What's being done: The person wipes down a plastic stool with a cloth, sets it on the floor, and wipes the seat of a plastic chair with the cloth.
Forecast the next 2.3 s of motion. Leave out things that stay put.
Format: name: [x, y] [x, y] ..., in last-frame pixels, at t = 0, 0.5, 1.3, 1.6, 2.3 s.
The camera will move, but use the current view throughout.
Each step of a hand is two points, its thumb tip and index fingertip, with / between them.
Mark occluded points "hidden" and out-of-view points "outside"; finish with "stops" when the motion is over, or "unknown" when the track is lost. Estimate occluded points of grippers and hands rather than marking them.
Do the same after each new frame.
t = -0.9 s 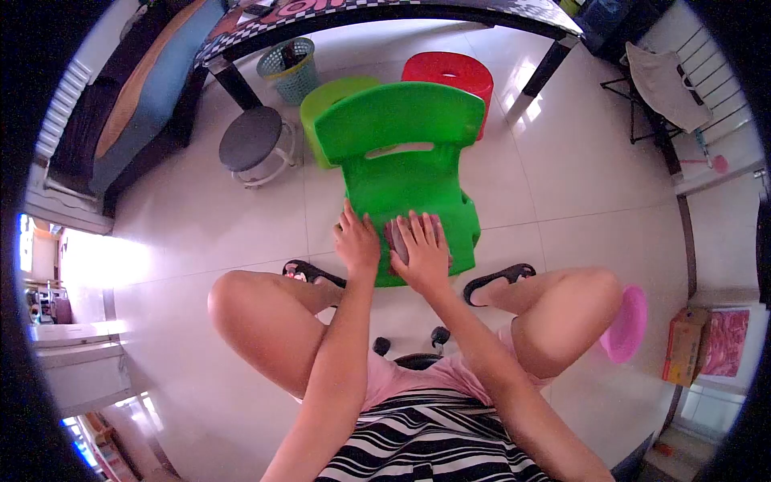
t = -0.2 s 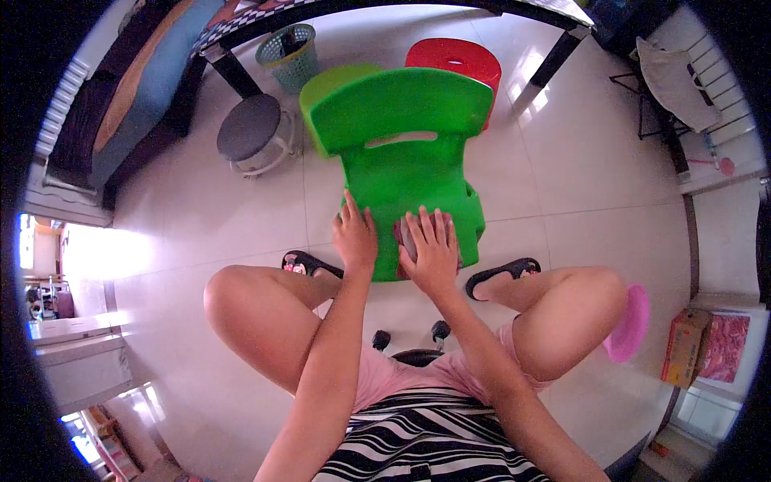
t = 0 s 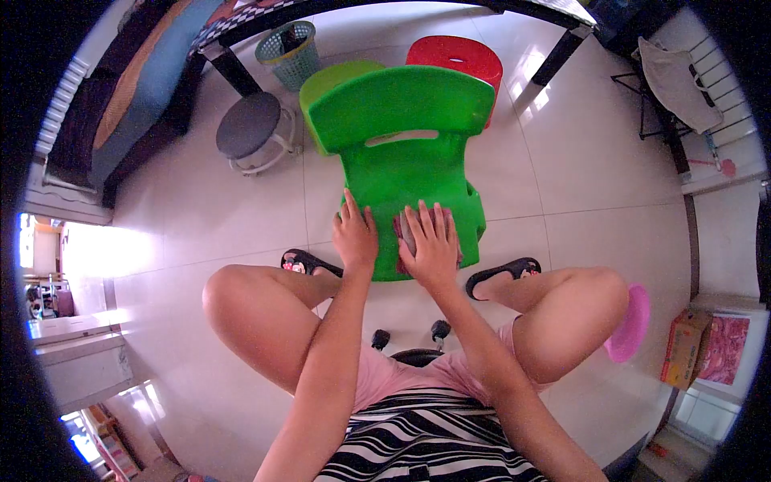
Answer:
pinkish-gray cloth: [426, 239] [424, 220] [421, 190] [421, 190] [426, 212]
right hand: [405, 242]/[411, 208] [402, 219]/[409, 185] [400, 186]/[407, 155] [399, 189]/[407, 158] [406, 217]/[415, 184]

